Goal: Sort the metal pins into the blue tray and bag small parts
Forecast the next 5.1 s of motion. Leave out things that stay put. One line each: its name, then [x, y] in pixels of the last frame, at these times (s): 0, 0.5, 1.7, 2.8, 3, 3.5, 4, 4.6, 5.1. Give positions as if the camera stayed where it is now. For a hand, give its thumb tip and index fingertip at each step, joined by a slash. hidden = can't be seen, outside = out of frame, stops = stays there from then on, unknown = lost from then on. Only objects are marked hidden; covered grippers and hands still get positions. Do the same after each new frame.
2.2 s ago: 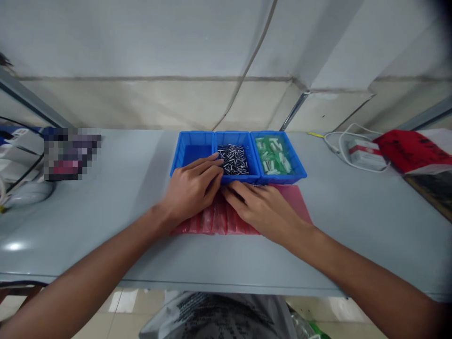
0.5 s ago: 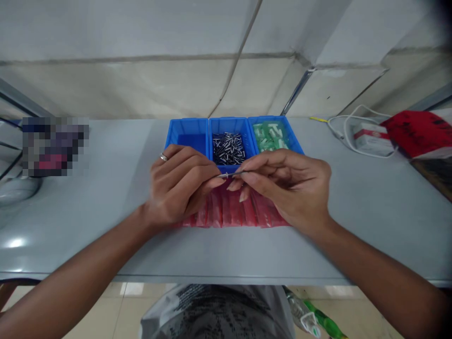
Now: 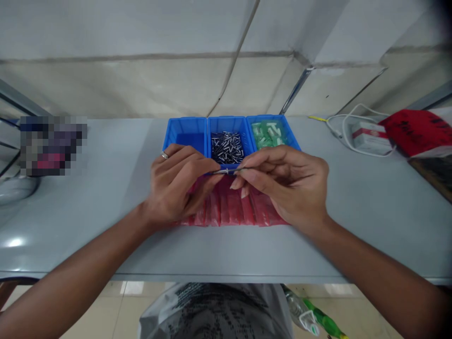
left hand: [217, 176]/[218, 173] [216, 177]/[214, 176] [210, 167]/[216, 162] [221, 178]/[219, 174] [220, 179]/[217, 177] [221, 179]/[217, 173] [221, 177]/[218, 172] [220, 186]/[202, 193] [211, 163]/[212, 161]
right hand: [243, 175]/[248, 166] [241, 176]/[245, 169] [243, 185]/[230, 183] [238, 180]/[242, 173] [239, 179]/[242, 171] [243, 179]/[249, 172] [240, 180]/[246, 173] [237, 183]/[241, 178] [242, 184]/[234, 180]

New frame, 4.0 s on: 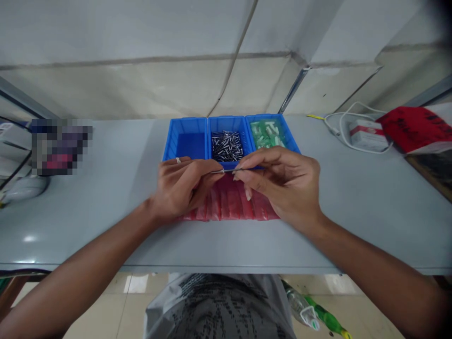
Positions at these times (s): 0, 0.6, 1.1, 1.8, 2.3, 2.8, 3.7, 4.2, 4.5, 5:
small metal pin: hidden hidden hidden hidden [233, 248] [241, 168] [227, 173] [228, 174] hidden hidden
left hand: [221, 173]/[218, 169] [220, 181]/[203, 189] [212, 161]/[213, 159] [216, 168]/[216, 163] [217, 169]/[216, 164] [228, 186]/[226, 165] [221, 178]/[220, 172] [219, 176]/[217, 174] [193, 149]/[200, 157] [172, 121]/[182, 140]
right hand: [238, 175]/[244, 169] [235, 178]/[239, 174] [242, 181]/[234, 177] [240, 185]/[224, 179] [251, 267]/[239, 270] [261, 169]/[252, 163] [243, 177]/[247, 169] [241, 175]/[245, 169] [251, 157]/[255, 123] outside

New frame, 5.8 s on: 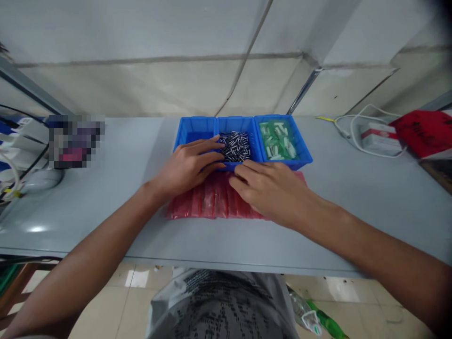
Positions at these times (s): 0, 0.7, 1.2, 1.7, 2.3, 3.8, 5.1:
left hand: [221, 167]/[224, 161] [227, 170]/[226, 171] [231, 174]/[225, 174] [229, 175]/[222, 175] [231, 175]/[222, 175] [227, 175]/[234, 173] [231, 175]/[225, 169]
right hand: [241, 182]/[236, 185] [244, 175]/[245, 167] [243, 174]/[248, 168] [244, 177]/[249, 169] [245, 177]/[249, 168] [240, 181]/[245, 173] [251, 173]/[254, 165]

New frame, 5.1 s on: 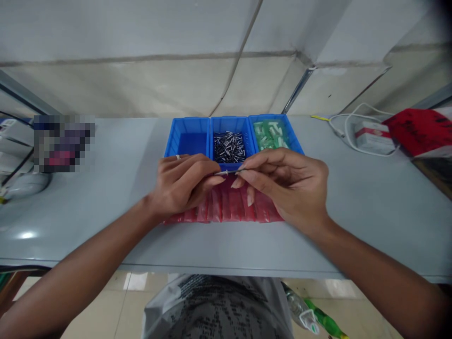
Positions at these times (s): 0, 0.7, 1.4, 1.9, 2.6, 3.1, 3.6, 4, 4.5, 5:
small metal pin: hidden hidden [231, 170] [247, 167] [229, 174] [229, 171] [230, 170] hidden hidden hidden
left hand: [223, 177]/[217, 171] [207, 162]/[186, 187] [223, 176]/[222, 169] [229, 183]/[225, 170] [225, 180]/[218, 176] [222, 175]/[218, 170] [222, 174]/[215, 172] [213, 169]/[203, 185] [215, 171]/[200, 189] [222, 179]/[215, 180]
right hand: [243, 175]/[246, 167] [254, 179]/[241, 177] [242, 175]/[234, 171] [247, 160]/[237, 162] [241, 175]/[244, 168] [243, 174]/[245, 166] [243, 176]/[245, 168] [259, 156]/[250, 136] [249, 181]/[239, 181] [240, 179]/[232, 183]

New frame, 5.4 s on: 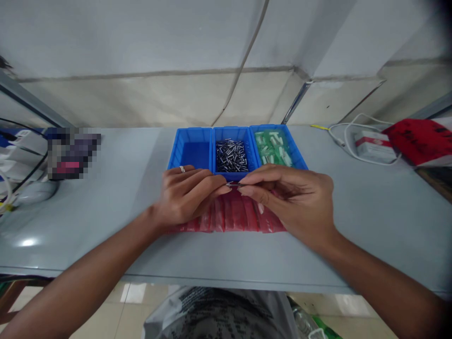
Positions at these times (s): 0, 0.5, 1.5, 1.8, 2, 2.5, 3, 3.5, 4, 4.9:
left hand: [229, 189]/[222, 185] [228, 186]/[221, 179] [212, 177]/[198, 197] [214, 179]/[199, 199] [216, 179]/[198, 200] [216, 180]/[200, 200] [223, 186]/[213, 195] [233, 196]/[227, 188] [232, 194]/[228, 189] [221, 190]/[221, 190]
right hand: [242, 189]/[243, 184] [248, 183]/[250, 176] [253, 178]/[239, 167] [244, 198]/[227, 188] [243, 196]/[227, 188] [239, 198]/[230, 195] [243, 188]/[231, 173] [238, 187]/[242, 180] [242, 181]/[236, 173] [241, 190]/[244, 184]

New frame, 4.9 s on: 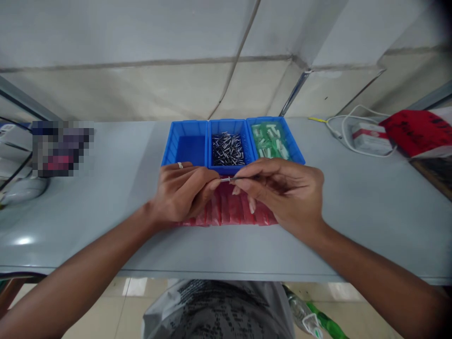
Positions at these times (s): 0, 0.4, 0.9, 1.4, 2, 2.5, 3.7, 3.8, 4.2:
left hand: [216, 182]/[216, 183] [220, 182]/[217, 179] [218, 178]/[214, 177] [194, 158]/[198, 168] [205, 158]/[205, 167] [212, 168]/[215, 168] [226, 186]/[220, 173] [222, 181]/[221, 175] [225, 183]/[217, 173]
right hand: [237, 182]/[239, 175] [237, 183]/[240, 177] [242, 177]/[243, 171] [250, 157]/[248, 146] [267, 185]/[258, 183] [247, 186]/[238, 190] [245, 178]/[247, 172] stops

